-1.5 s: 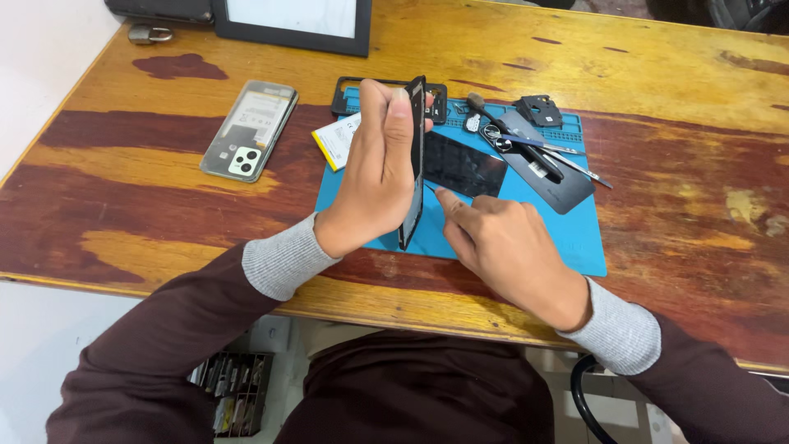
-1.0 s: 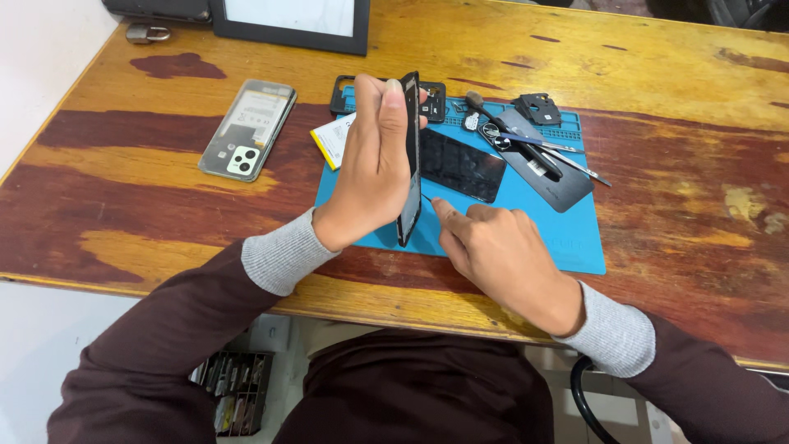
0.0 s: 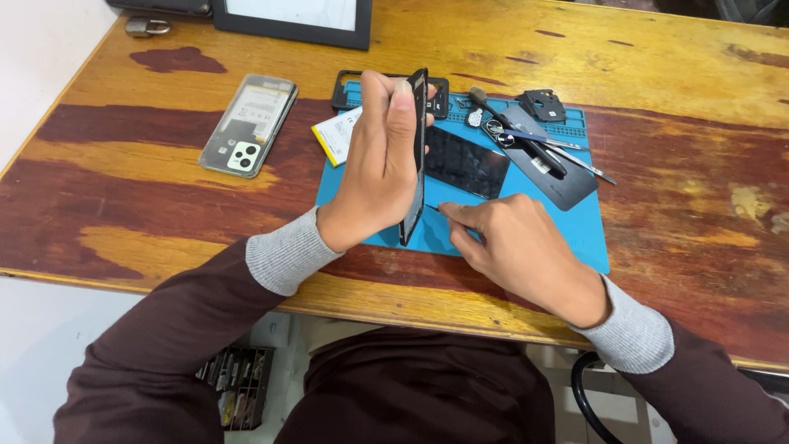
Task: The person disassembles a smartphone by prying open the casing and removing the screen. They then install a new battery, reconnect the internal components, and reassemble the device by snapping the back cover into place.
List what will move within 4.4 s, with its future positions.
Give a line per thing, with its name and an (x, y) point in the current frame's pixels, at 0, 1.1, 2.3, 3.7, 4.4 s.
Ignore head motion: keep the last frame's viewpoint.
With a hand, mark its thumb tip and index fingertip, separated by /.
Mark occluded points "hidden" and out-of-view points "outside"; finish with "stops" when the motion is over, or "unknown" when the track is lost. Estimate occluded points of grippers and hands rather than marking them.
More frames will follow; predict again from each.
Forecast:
silver precision screwdriver: (466, 226) (469, 231) (467, 236) (445, 262) (455, 257)
left hand: (402, 96)/(412, 102) (400, 103)/(422, 101) (401, 129)/(425, 119) (389, 138)/(414, 127) (385, 128)/(421, 114)
right hand: (456, 230)/(446, 210) (455, 234)/(443, 214) (451, 238)/(437, 219) (428, 270)/(412, 249) (437, 266)/(412, 248)

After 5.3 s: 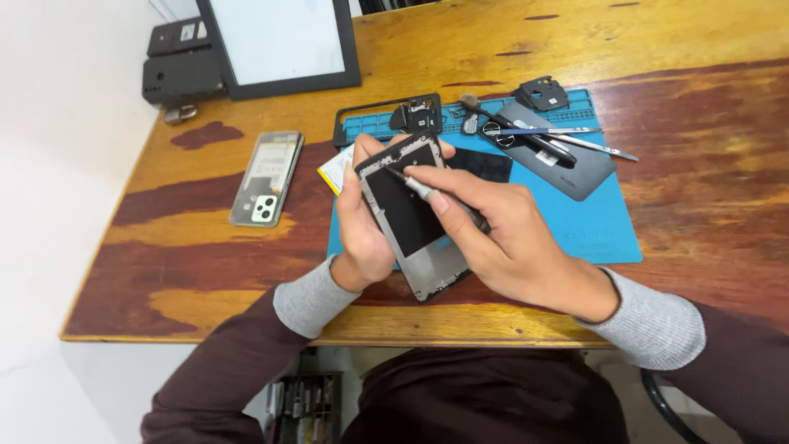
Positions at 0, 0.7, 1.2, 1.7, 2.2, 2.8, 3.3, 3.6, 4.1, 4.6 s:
phone chassis with black and silver inner plate: (417, 217) (423, 219) (426, 231) (421, 210) (420, 200) (407, 194) (399, 189) (404, 190) (365, 171) (364, 165)
silver precision screwdriver: (434, 199) (439, 203) (443, 223) (437, 237) (435, 243) (446, 256) (450, 263) (452, 280) (527, 128) (576, 142)
left hand: (345, 163)/(398, 178) (354, 164)/(411, 177) (372, 164)/(412, 194) (365, 157)/(405, 181) (364, 160)/(407, 169) (346, 154)/(390, 165) (337, 146)/(400, 139) (345, 139)/(400, 150) (312, 106)/(385, 105) (305, 96)/(387, 96)
right hand: (434, 202)/(411, 169) (443, 211)/(423, 171) (436, 233)/(418, 189) (435, 245)/(408, 206) (433, 250)/(396, 213) (435, 263)/(396, 235) (435, 274)/(397, 256) (435, 296)/(413, 289) (506, 144)/(523, 132) (554, 177)/(575, 157)

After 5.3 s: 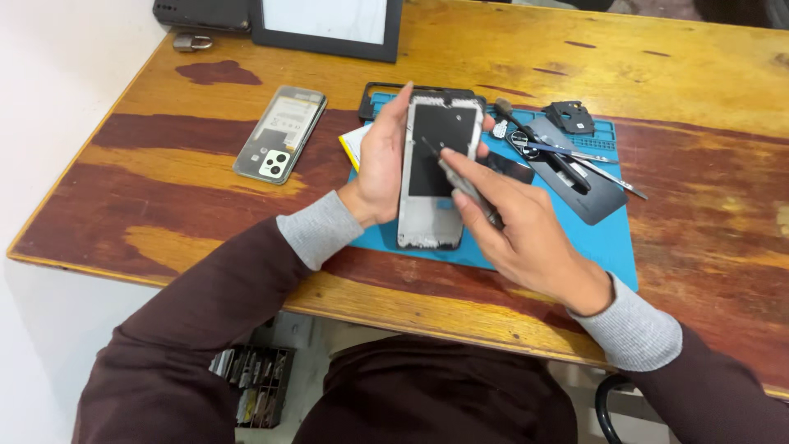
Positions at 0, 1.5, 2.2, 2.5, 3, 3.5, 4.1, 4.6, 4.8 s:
phone chassis with black and silver inner plate: (436, 173) (452, 188) (449, 189) (440, 166) (431, 159) (437, 158) (435, 157) stops
silver precision screwdriver: (466, 189) (478, 183) (475, 186) (469, 219) (463, 250) (483, 242) (583, 144) (571, 160) (559, 173)
left hand: (407, 84)/(476, 103) (428, 106)/(472, 129) (427, 105)/(479, 136) (409, 96)/(439, 127) (398, 85)/(462, 104) (408, 86)/(468, 104) (405, 74)/(474, 94) stops
right hand: (461, 204)/(449, 154) (470, 194)/(458, 147) (468, 199)/(454, 153) (454, 223)/(431, 189) (439, 260)/(412, 240) (470, 252)/(443, 232) (566, 156)/(585, 162) (552, 160)/(551, 164) (537, 182)/(532, 184)

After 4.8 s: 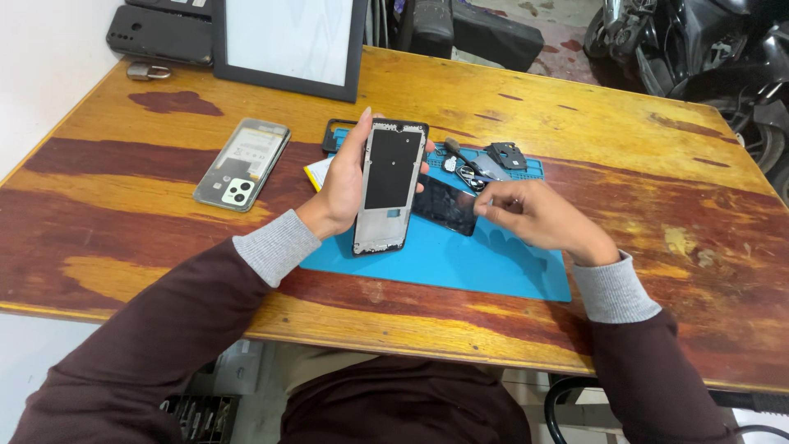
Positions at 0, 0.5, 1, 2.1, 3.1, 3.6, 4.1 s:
phone chassis with black and silver inner plate: (390, 185) (389, 185) (393, 184) (393, 190) (402, 210) (387, 183) (387, 182)
silver precision screwdriver: (499, 203) (466, 249) (503, 241) stops
black cleaning brush: (476, 169) (476, 169) (476, 169) (492, 184) (466, 164) (496, 162) (466, 218)
left hand: (365, 110)/(426, 134) (365, 109)/(426, 133) (368, 109)/(429, 131) (368, 114)/(431, 138) (387, 130)/(438, 155) (366, 105)/(424, 137) (367, 105)/(426, 142)
right hand: (481, 212)/(476, 214) (442, 268)/(440, 254) (499, 175)/(508, 171) (501, 182)/(501, 171) (457, 184)/(460, 175) (484, 179)/(491, 178) (467, 225)/(472, 227)

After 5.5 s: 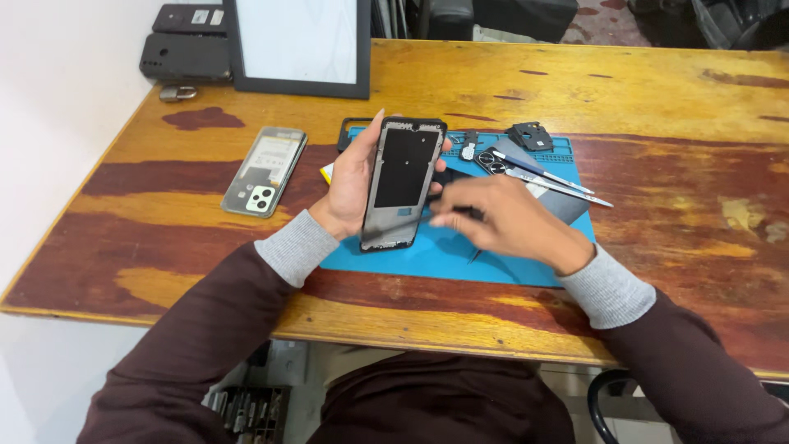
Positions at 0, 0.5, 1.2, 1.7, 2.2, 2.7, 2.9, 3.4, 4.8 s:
black cleaning brush: (417, 221) (496, 145) (500, 146) (498, 150) (487, 155) (468, 166) (494, 155) (482, 152) (461, 176)
right hand: (440, 224)/(443, 211) (461, 166)/(471, 162) (490, 159)/(498, 155) (500, 162)/(507, 158) (496, 167)/(505, 170) (471, 177)/(482, 174) (492, 160)/(504, 159) (485, 163)/(497, 160) (467, 187)/(480, 189)

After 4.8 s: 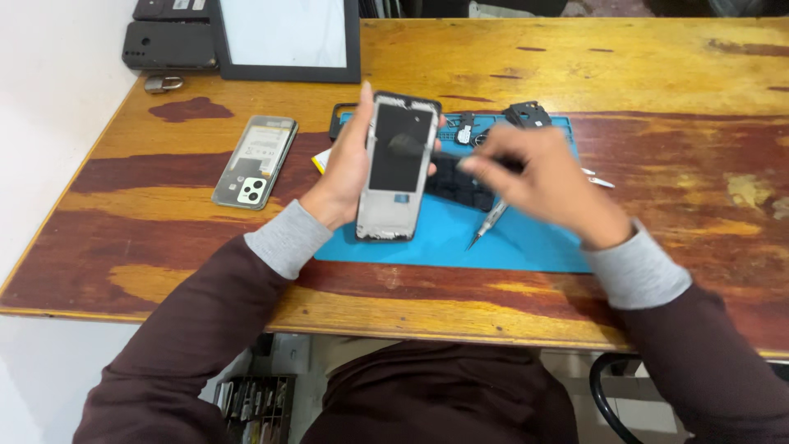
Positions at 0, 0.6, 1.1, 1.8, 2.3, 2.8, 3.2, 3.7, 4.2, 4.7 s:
phone chassis with black and silver inner plate: (397, 166) (388, 155) (341, 129) (359, 137) (352, 137) (377, 146) (384, 150) (384, 153) stops
black cleaning brush: (454, 157) (468, 186) (471, 154) (510, 162) stops
black phone screen panel: (459, 184) (459, 184) (459, 184) (428, 166) (442, 117) (459, 157) (433, 171) (425, 176) (422, 177) (416, 175)
left hand: (362, 86)/(431, 107) (347, 77)/(420, 98) (284, 62)/(329, 74) (325, 68)/(348, 90) (307, 72)/(342, 83) (333, 76)/(378, 84) (345, 86)/(378, 77) (356, 86)/(372, 108) (364, 90)/(375, 103) (367, 87)/(379, 89)
right hand: (468, 169)/(482, 171) (492, 190)/(503, 188) (464, 176)/(482, 131) (430, 204)/(459, 151) (474, 133)/(472, 129) (463, 167)/(453, 137) (437, 187)/(429, 153) (429, 191)/(426, 158) (423, 192)/(422, 158) (419, 195)/(420, 160)

